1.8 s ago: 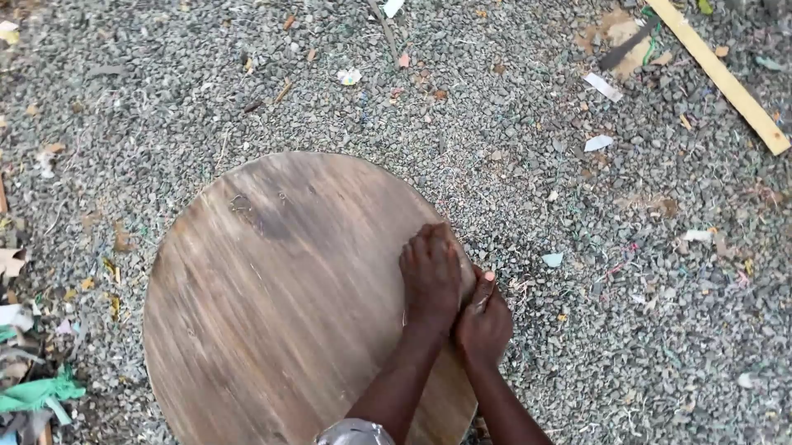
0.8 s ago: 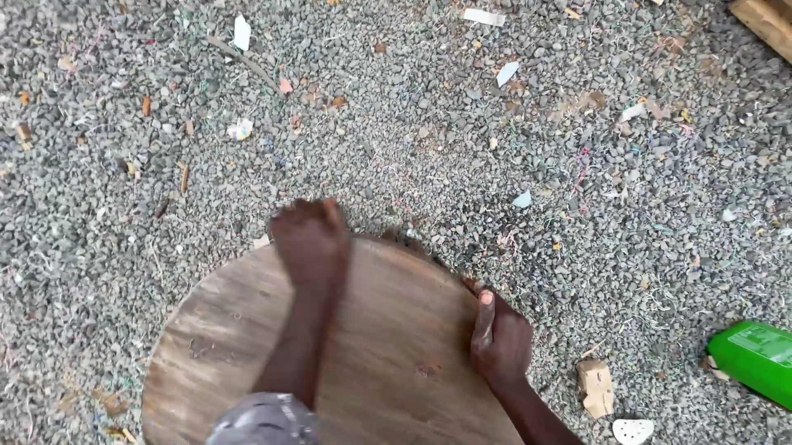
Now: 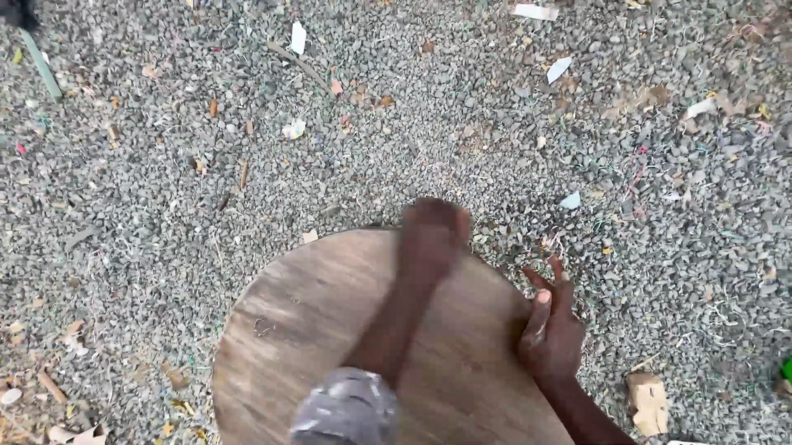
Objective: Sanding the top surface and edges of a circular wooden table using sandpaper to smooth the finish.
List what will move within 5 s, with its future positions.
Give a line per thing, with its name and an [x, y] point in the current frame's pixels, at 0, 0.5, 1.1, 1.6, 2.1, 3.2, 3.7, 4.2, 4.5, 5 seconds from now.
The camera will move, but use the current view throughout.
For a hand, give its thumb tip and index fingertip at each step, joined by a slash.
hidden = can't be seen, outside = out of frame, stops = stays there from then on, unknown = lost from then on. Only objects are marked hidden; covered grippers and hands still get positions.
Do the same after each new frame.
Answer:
left hand: [464, 214]/[460, 224] [456, 208]/[451, 234] [388, 196]/[377, 210] [420, 208]/[407, 205] [401, 220]/[377, 196] [385, 251]/[350, 227] [313, 239]/[267, 222] [350, 277]/[336, 257] [520, 379]/[505, 346] [243, 243]/[202, 242]
right hand: [544, 292]/[556, 260] [548, 292]/[544, 264] [570, 332]/[533, 315] [606, 337]/[539, 317] [612, 342]/[538, 312] [582, 370]/[559, 381] [596, 375]/[563, 359] [573, 418]/[575, 384] [582, 418]/[565, 396] [570, 413]/[567, 397]

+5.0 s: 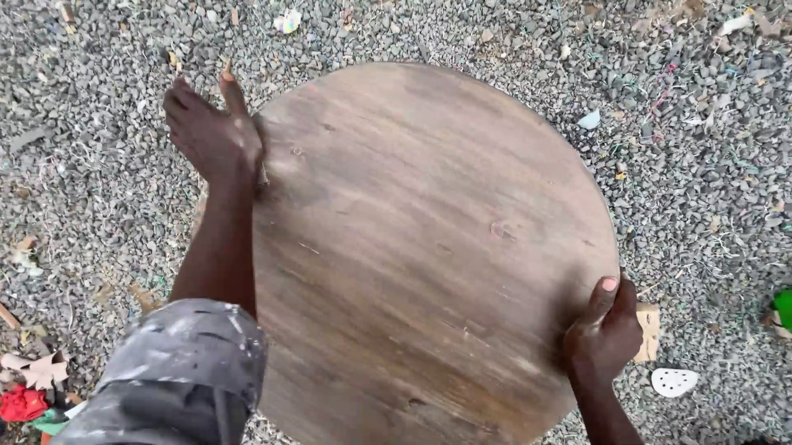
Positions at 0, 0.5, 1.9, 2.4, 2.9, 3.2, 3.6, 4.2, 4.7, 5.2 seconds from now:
small folded piece of sandpaper: hidden hidden [583, 214] hidden hidden hidden hidden hidden [566, 162] [474, 174]
left hand: [239, 88]/[187, 87] [559, 190]/[561, 140] [645, 216]/[642, 198] [612, 178]/[609, 165] [594, 131]/[571, 134] [632, 193]/[633, 177] [629, 173]/[625, 183] [641, 151]/[606, 151] [646, 123]/[601, 137] [522, 142]/[503, 112]
right hand: [615, 291]/[601, 289] [669, 299]/[616, 269] [618, 262]/[589, 274] [659, 239]/[586, 258] [659, 243]/[592, 241] [636, 240]/[581, 263] [662, 237]/[589, 247] [628, 219]/[576, 241] [648, 172]/[593, 183] [628, 170]/[575, 178]

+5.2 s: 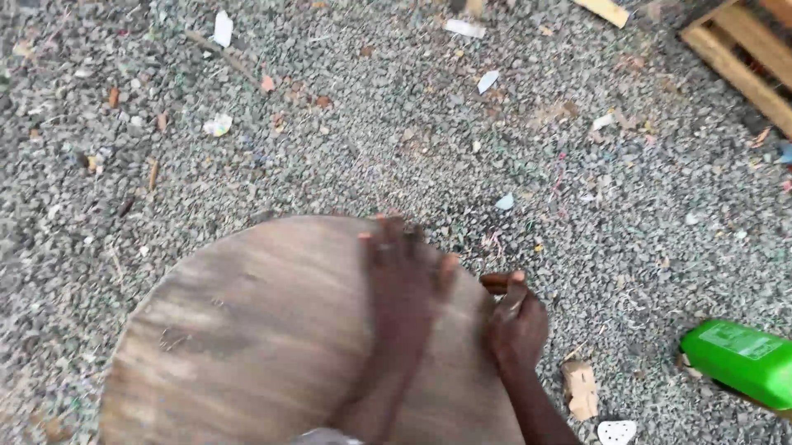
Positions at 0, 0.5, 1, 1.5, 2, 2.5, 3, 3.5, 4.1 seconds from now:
small folded piece of sandpaper: [388, 295] [294, 320] [283, 316] outside outside [384, 382] [258, 311] [211, 324] [317, 373]
left hand: [429, 261]/[411, 231] [412, 346]/[399, 297] [306, 326]/[293, 284] outside/[491, 436] outside [390, 406]/[397, 376] [297, 345]/[295, 308] [257, 332]/[242, 302] [323, 375]/[307, 343]
right hand: [520, 281]/[482, 282] [460, 298]/[454, 264] outside/[393, 435] [517, 368]/[517, 351] [522, 422]/[535, 384] [463, 403]/[466, 354] [437, 379]/[434, 331] [433, 374]/[428, 330] [430, 378]/[429, 331]

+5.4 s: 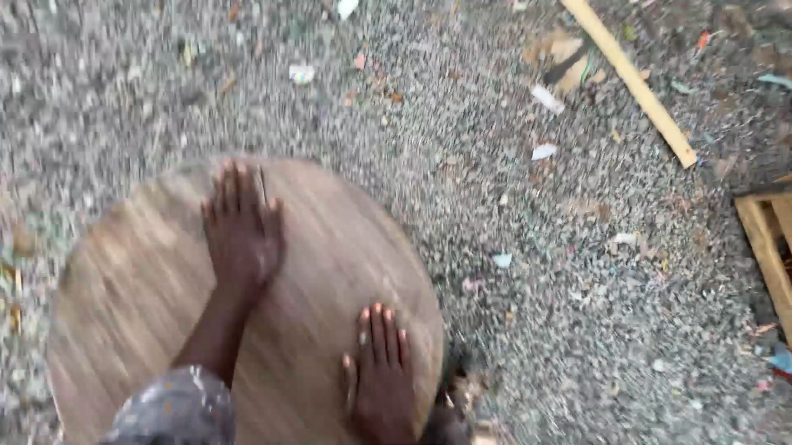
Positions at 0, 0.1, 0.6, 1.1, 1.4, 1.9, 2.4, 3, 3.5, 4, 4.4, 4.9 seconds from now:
small folded piece of sandpaper: [241, 195] [254, 225] [292, 370] outside outside outside [122, 428] outside outside outside outside outside
left hand: [277, 217]/[248, 183] [308, 238]/[268, 208] [327, 362]/[287, 343] outside/[222, 442] outside outside [148, 428]/[147, 434] outside outside outside outside outside
right hand: [342, 364]/[366, 319] [368, 355]/[387, 308] [371, 391]/[371, 338] [312, 440]/[318, 383] [217, 444]/[208, 391] [206, 444]/[203, 393] outside/[193, 405] outside/[191, 413] outside/[166, 435] outside outside outside

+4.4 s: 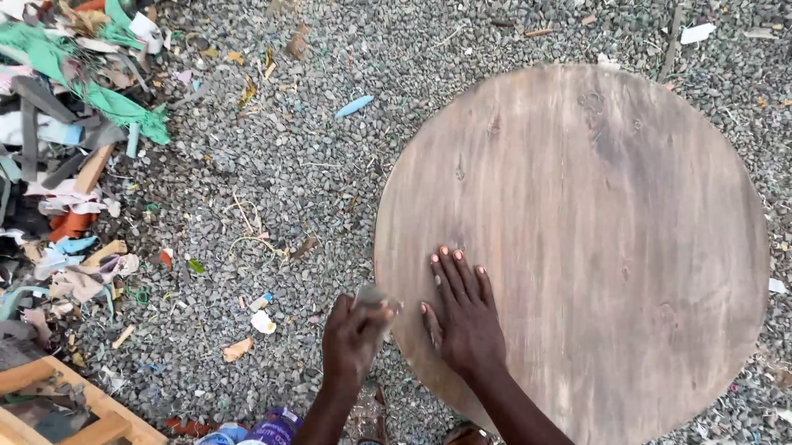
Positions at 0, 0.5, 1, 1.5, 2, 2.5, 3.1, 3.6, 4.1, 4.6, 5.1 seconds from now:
small folded piece of sandpaper: [374, 310] [379, 314] [393, 340] [426, 317] [441, 281] [443, 255] [452, 262] [472, 161] [486, 185] [508, 85] [560, 135]
left hand: [385, 297]/[375, 295] [387, 298]/[375, 296] [408, 330]/[405, 333] [437, 232]/[427, 243] [453, 273]/[445, 260] [451, 246]/[441, 239] [462, 264]/[453, 270] [490, 156]/[478, 164] [502, 175]/[490, 178] [519, 69]/[515, 67] [575, 143]/[578, 119]
right hand: [425, 301]/[437, 255] [422, 303]/[434, 254] [436, 294]/[463, 253] [468, 243]/[484, 207] [489, 210]/[498, 173] [494, 210]/[500, 173] [496, 210]/[511, 178] [524, 120]/[532, 85] [528, 118]/[534, 84] [578, 123]/[615, 87] [553, 333]/[592, 287]

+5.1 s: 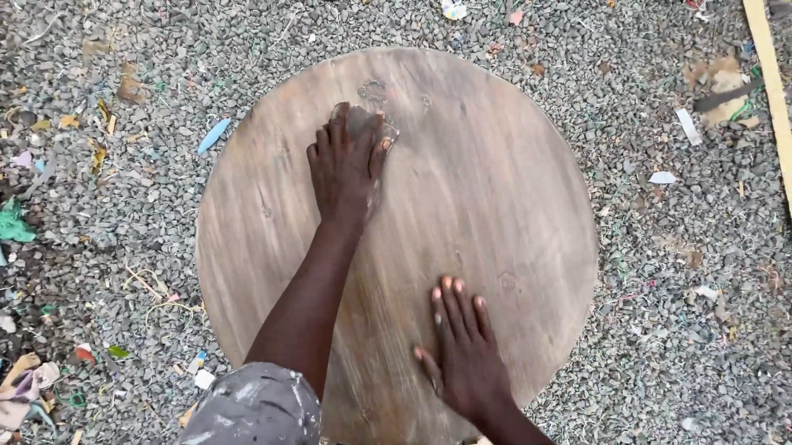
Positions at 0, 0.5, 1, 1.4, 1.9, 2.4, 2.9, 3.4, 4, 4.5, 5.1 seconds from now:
small folded piece of sandpaper: [369, 136] [446, 354] [451, 293] [468, 313] [474, 338] [478, 352] [475, 389] [453, 416] [347, 403] [374, 408] [379, 364]
left hand: [385, 141]/[381, 114] [463, 367]/[457, 341] [477, 308]/[474, 284] [479, 348]/[487, 305] [478, 352]/[491, 306] [479, 384]/[509, 338] [492, 415]/[495, 377] [493, 435]/[467, 393] [373, 427]/[347, 392] [387, 410]/[362, 385] [388, 358]/[382, 373]
right hand: [416, 341]/[437, 286] [486, 353]/[512, 306] [511, 316]/[513, 277] [526, 321]/[520, 282] [547, 329]/[527, 284] [551, 328]/[528, 281] [515, 325]/[514, 275] [512, 325]/[508, 279] [502, 312]/[506, 275] [427, 388]/[449, 331] [417, 363]/[449, 319]

